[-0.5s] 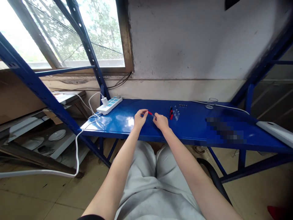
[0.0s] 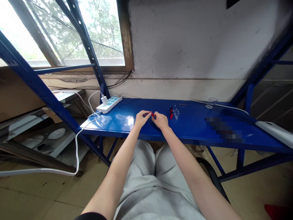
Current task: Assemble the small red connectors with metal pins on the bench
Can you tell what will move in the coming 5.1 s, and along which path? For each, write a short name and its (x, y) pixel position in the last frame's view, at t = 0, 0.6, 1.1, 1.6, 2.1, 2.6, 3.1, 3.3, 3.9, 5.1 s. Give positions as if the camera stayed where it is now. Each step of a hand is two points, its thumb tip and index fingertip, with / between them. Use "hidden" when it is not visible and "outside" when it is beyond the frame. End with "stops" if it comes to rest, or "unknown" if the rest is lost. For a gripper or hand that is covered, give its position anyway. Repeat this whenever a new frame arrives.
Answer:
red connector sleeve: (152, 114) (149, 113) (146, 111) (140, 109) stops
left hand: (150, 113)/(151, 113) (152, 115)/(151, 115) (148, 113)/(147, 114) (141, 113)/(139, 112) (141, 113)/(139, 112) (146, 110)/(143, 113) (152, 109)/(154, 114) (156, 110)/(156, 116) (172, 118)/(173, 112) (166, 114)/(168, 114)
right hand: (153, 117)/(154, 117) (152, 116)/(152, 116) (153, 116)/(152, 113) (154, 115)/(152, 113) (154, 115)/(152, 113) (154, 114)/(153, 113) (159, 110)/(158, 111) (164, 111)/(162, 113) (180, 122)/(181, 120) (174, 119)/(175, 120)

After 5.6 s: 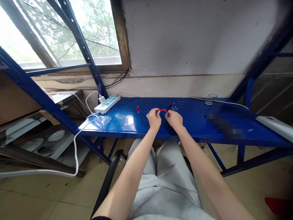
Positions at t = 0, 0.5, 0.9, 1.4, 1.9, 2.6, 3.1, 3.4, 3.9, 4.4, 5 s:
red connector sleeve: (163, 110) (162, 111) (164, 112) (166, 115) (165, 115) (144, 107) (141, 109) stops
silvery connector pin: (166, 112) (167, 113) (165, 115) hidden hidden (145, 110) (141, 112) stops
left hand: (158, 111)/(160, 110) (158, 111)/(160, 110) (162, 112)/(163, 108) (164, 113)/(166, 112) (164, 112)/(164, 112) (144, 104)/(145, 104) (140, 106)/(141, 107) (140, 106)/(141, 107) (141, 107)/(141, 107) (143, 106)/(142, 106) (166, 115)/(172, 106)
right hand: (168, 115)/(167, 116) (168, 117)/(168, 117) (167, 118)/(166, 118) (165, 115)/(166, 117) (165, 116)/(166, 118) (163, 117)/(162, 118) (163, 117)/(162, 119) (163, 117)/(162, 119) (164, 117)/(162, 119) (164, 117)/(163, 119) (179, 112)/(176, 113)

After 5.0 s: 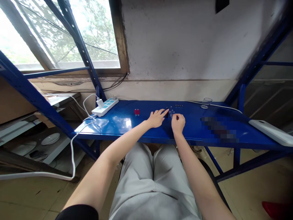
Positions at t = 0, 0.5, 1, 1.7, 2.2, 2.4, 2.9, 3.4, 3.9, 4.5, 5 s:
black connector sleeve: hidden (167, 114) (159, 115) (155, 114) (153, 113) (154, 114) (157, 115) (159, 116) (159, 116) (147, 108) (141, 112)
silvery connector pin: hidden hidden hidden (160, 109) (160, 112) (159, 113) (160, 115) (160, 116) (154, 114) (147, 111) (142, 115)
left hand: (163, 118)/(169, 110) (165, 117)/(168, 112) (157, 116)/(158, 114) (152, 115)/(152, 113) (150, 115)/(151, 113) (150, 115)/(151, 113) (155, 115)/(155, 113) (157, 117)/(157, 115) (157, 117)/(157, 115) (147, 107)/(148, 106) (141, 110)/(141, 109)
right hand: (176, 115)/(172, 116) (171, 119)/(170, 118) (168, 120)/(168, 118) (165, 109)/(163, 109) (165, 111)/(163, 112) (165, 111)/(164, 113) (163, 112)/(162, 113) (161, 118)/(160, 113) stops

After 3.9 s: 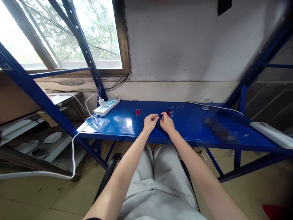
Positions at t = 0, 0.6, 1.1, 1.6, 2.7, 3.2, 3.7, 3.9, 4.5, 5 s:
black connector sleeve: (160, 117) (148, 109) (143, 112) (143, 113) hidden (143, 112) stops
red connector sleeve: (168, 113) (168, 113) (168, 113) (168, 113) (168, 113) (168, 114) (167, 115) (163, 116) (157, 116) (157, 116)
silvery connector pin: (156, 114) (148, 112) (143, 115) (143, 115) hidden (143, 115) stops
left hand: (159, 117)/(158, 115) (149, 107)/(149, 106) (142, 110)/(142, 109) (143, 111)/(143, 110) (148, 112)/(148, 107) (166, 117)/(170, 109) (164, 115)/(166, 115) (160, 117)/(162, 117) (155, 118)/(155, 117) (154, 117)/(155, 115)
right hand: (162, 119)/(160, 114) (162, 119)/(161, 113) (162, 119)/(160, 114) (162, 119)/(160, 114) (173, 117)/(169, 117) (171, 118)/(169, 117) (169, 119)/(168, 116) (169, 118)/(168, 115) (167, 113)/(166, 113) (165, 114)/(164, 115)

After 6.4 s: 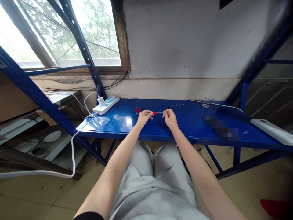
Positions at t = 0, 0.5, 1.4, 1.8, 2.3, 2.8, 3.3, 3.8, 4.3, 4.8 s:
red connector sleeve: (154, 113) (154, 113) (160, 115) (162, 111) (148, 110) (147, 110) stops
silvery connector pin: (160, 112) (159, 113) (163, 115) (156, 114) (148, 114) stops
left hand: (153, 113)/(153, 112) (152, 113)/(151, 113) (157, 114)/(157, 114) (161, 108)/(160, 108) (149, 108)/(149, 108) (146, 108)/(146, 108) (146, 109)/(147, 109) (146, 110)/(147, 109) (156, 107)/(157, 105) (165, 114)/(169, 104)
right hand: (164, 111)/(164, 113) (163, 112)/(163, 114) (163, 112)/(161, 113) (165, 111)/(163, 108) (165, 111)/(163, 109) (165, 111)/(163, 109) (164, 112)/(162, 110) (168, 110)/(164, 111) (182, 109)/(177, 109) (183, 109)/(178, 109)

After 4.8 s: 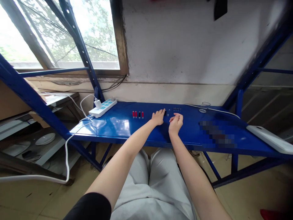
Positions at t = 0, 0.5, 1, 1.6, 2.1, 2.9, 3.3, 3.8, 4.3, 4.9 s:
black connector sleeve: (165, 112) (165, 113) (155, 118) (156, 117) (156, 118) (156, 117) (155, 118) (155, 118) stops
silvery connector pin: (168, 114) (168, 114) (165, 115) (161, 115) (162, 115) (161, 115) (160, 115) stops
left hand: (162, 119)/(165, 109) (165, 114)/(165, 113) (154, 118)/(154, 118) (154, 118)/(154, 118) (154, 118)/(154, 117) (154, 118)/(154, 118) (153, 119)/(153, 118) (153, 119)/(153, 118) (155, 119)/(155, 118) (156, 118)/(156, 117)
right hand: (179, 115)/(174, 114) (172, 118)/(170, 115) (164, 116)/(166, 114) (165, 111)/(165, 113) (165, 111)/(166, 114) (165, 110)/(166, 114) (164, 112)/(165, 114) (164, 112)/(165, 115) (163, 112)/(165, 115) (160, 114)/(161, 117)

